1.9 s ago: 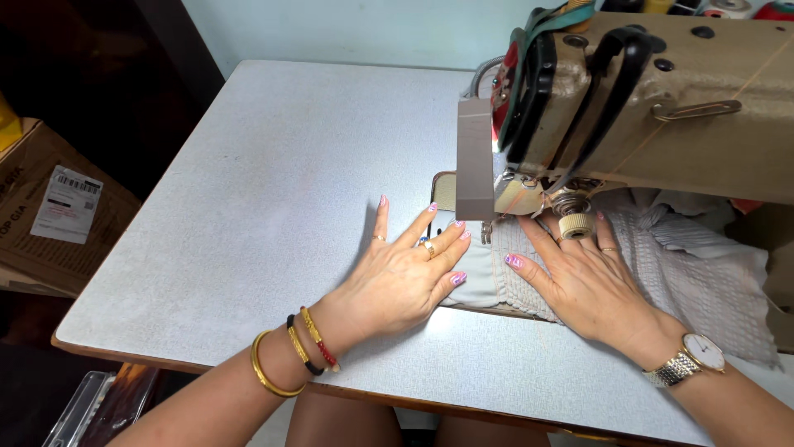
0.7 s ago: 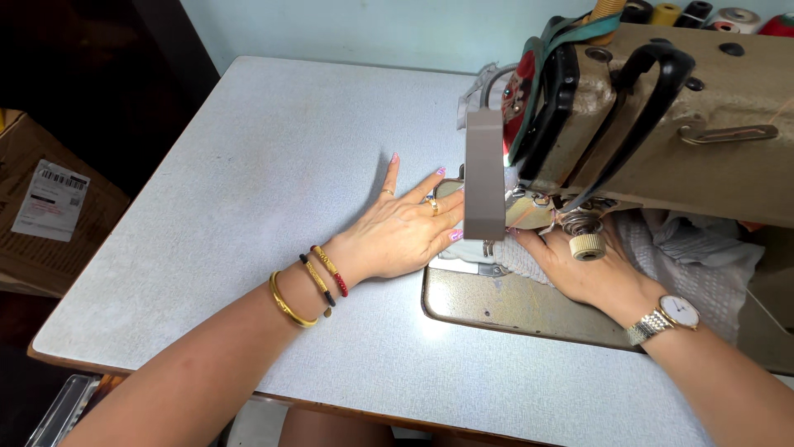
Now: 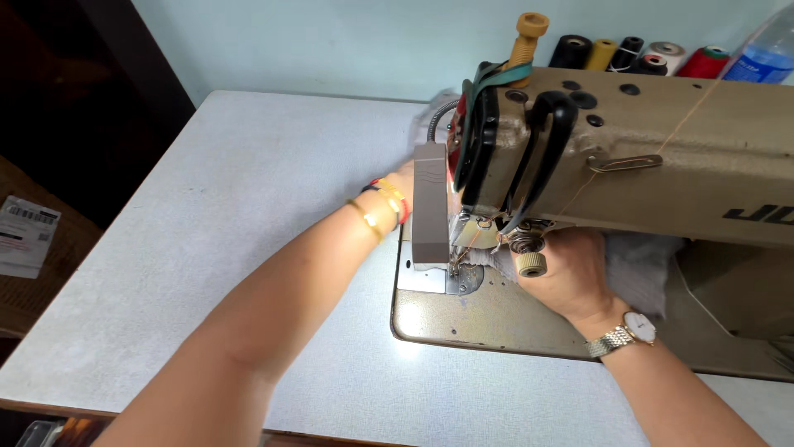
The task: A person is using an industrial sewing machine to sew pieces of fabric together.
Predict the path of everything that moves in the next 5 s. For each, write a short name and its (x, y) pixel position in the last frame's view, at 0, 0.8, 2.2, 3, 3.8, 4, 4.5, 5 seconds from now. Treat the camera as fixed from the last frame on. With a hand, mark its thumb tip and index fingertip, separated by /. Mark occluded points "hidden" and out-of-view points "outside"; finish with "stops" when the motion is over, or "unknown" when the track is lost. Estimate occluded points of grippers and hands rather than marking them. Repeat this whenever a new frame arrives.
light gray shirred fabric piece: (627, 255) (268, 294) (340, 344) (357, 359) (331, 339) (325, 342) (326, 338) (322, 333)
left hand: (474, 184)/(473, 164) (405, 350)/(332, 345) (467, 339)/(451, 254) (463, 303)/(455, 236) outside (456, 368)/(456, 344) (455, 405)/(463, 348) (451, 388)/(466, 338)
right hand: (513, 228)/(529, 246) (483, 341)/(457, 316) (495, 302)/(480, 281) (506, 305)/(478, 297) (508, 314)/(480, 314) (518, 314)/(480, 308) (500, 319)/(478, 317) (512, 306)/(478, 301)

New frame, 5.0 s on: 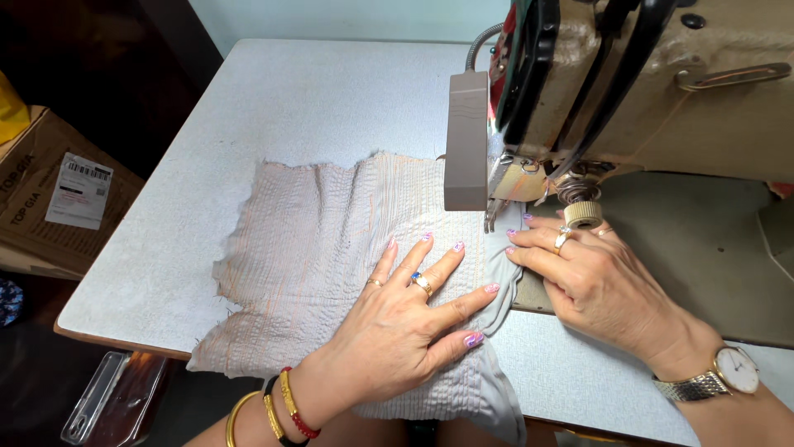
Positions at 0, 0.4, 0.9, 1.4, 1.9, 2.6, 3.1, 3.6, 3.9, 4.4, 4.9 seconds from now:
light gray shirred fabric piece: (345, 283) (349, 277) (356, 266) (354, 261) (361, 249) (367, 251) (376, 262) (381, 256) (378, 258) (358, 251) (360, 247)
left hand: (477, 343)/(495, 293) (480, 321)/(495, 273) (481, 285)/(496, 243) (478, 278)/(477, 248) (478, 259)/(477, 225) (482, 257)/(476, 218) (482, 244)/(479, 208) (472, 228)/(468, 205) (472, 225)/(474, 177) (486, 352)/(487, 264) (493, 334)/(472, 240)
right hand: (548, 263)/(511, 257) (561, 256)/(510, 234) (562, 250)/(513, 210) (535, 260)/(501, 245) (532, 259)/(505, 229) (526, 266)/(498, 247) (537, 260)/(497, 237) (541, 257)/(502, 231) (559, 253)/(514, 225) (539, 265)/(508, 251) (537, 262)/(511, 241)

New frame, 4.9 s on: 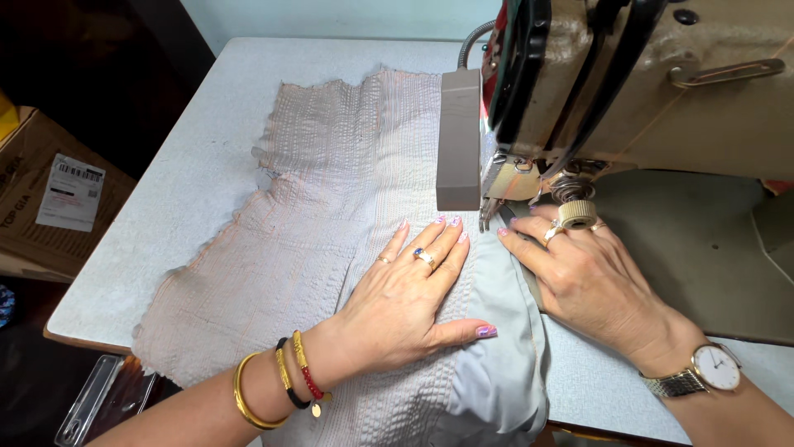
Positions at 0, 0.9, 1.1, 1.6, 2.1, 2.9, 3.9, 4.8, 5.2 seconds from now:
light gray shirred fabric piece: (354, 248) (359, 232) (362, 224) (366, 204) (362, 200) (364, 175) (366, 135) (373, 125) (364, 120)
left hand: (488, 335)/(466, 240) (498, 289)/(476, 203) (497, 275)/(479, 200) (500, 247)/(495, 184) (494, 333)/(466, 247) (492, 294)/(465, 212) (497, 251)/(494, 185) (481, 240)/(493, 174) (458, 175)/(454, 135)
right hand: (532, 261)/(506, 240) (546, 238)/(501, 198) (547, 233)/(514, 198) (538, 265)/(505, 257) (513, 285)/(504, 248) (522, 247)/(508, 211) (520, 242)/(504, 251) (537, 237)/(506, 234) (539, 229)/(502, 220)

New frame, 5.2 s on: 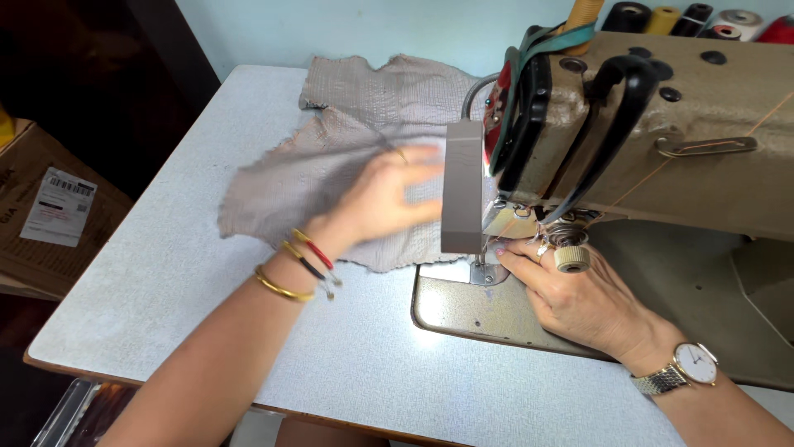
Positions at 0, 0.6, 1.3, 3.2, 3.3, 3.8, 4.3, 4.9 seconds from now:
light gray shirred fabric piece: (366, 155) (344, 204) (363, 366) (580, 344) (578, 344) (604, 336) stops
left hand: (455, 212)/(452, 173) (366, 242)/(323, 178) (393, 291)/(350, 281) (492, 281)/(452, 223) (494, 277)/(453, 214) (501, 377)/(458, 284) (502, 373)/(452, 266) (507, 334)/(455, 234)
right hand: (533, 267)/(497, 257) (488, 340)/(448, 319) (562, 427)/outside (741, 160)/(731, 146) (704, 168)/(704, 153) (527, 329)/(537, 265) (529, 323)/(538, 259) (526, 281)/(534, 230)

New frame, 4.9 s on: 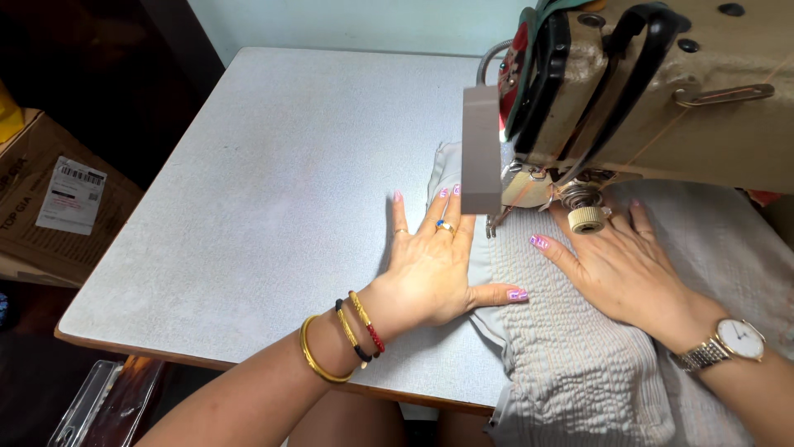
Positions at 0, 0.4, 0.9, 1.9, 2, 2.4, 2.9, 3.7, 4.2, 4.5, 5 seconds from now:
light gray shirred fabric piece: (614, 292) (614, 294) (615, 280) (630, 274) (633, 273) (632, 267) (631, 263) (632, 263) (628, 260) (627, 258) (631, 253)
left hand: (524, 295)/(470, 203) (520, 272)/(485, 180) (522, 250)/(483, 160) (474, 244)/(468, 238) (472, 239)/(461, 238) (471, 217)/(462, 214) (494, 285)/(463, 255) (477, 272)/(482, 208) (475, 264)/(486, 256) (475, 265)/(482, 257) (477, 255)/(479, 248)
right hand: (540, 247)/(548, 198) (542, 230)/(549, 181) (550, 204)/(553, 183) (512, 265)/(515, 216) (512, 261)/(516, 213) (509, 239)/(516, 211) (516, 249)/(516, 214) (513, 269)/(514, 217) (509, 263)/(513, 215) (508, 262)/(513, 215) (509, 250)/(514, 210)

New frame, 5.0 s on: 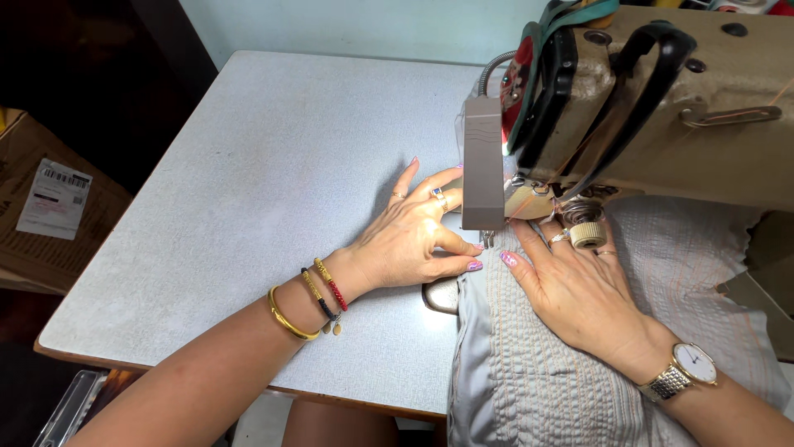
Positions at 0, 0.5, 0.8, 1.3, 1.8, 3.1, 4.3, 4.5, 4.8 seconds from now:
light gray shirred fabric piece: (630, 267) (629, 263) (635, 266) (629, 262) (625, 254) (638, 245) (638, 239) (636, 234) (636, 232)
left hand: (476, 267)/(478, 260) (482, 251)/(482, 225) (496, 257)/(456, 247) (472, 309)/(466, 274) (499, 345)/(476, 276) (492, 256)/(477, 208) (467, 281)/(467, 256) (465, 268)/(469, 245) (465, 249)/(466, 228)
right hand: (508, 262)/(513, 221) (513, 239)/(516, 218) (522, 243)/(523, 222) (510, 299)/(522, 246) (514, 292)/(524, 239) (509, 233)/(520, 210) (516, 266)/(519, 221) (516, 255)/(516, 220) (508, 234)/(515, 216)

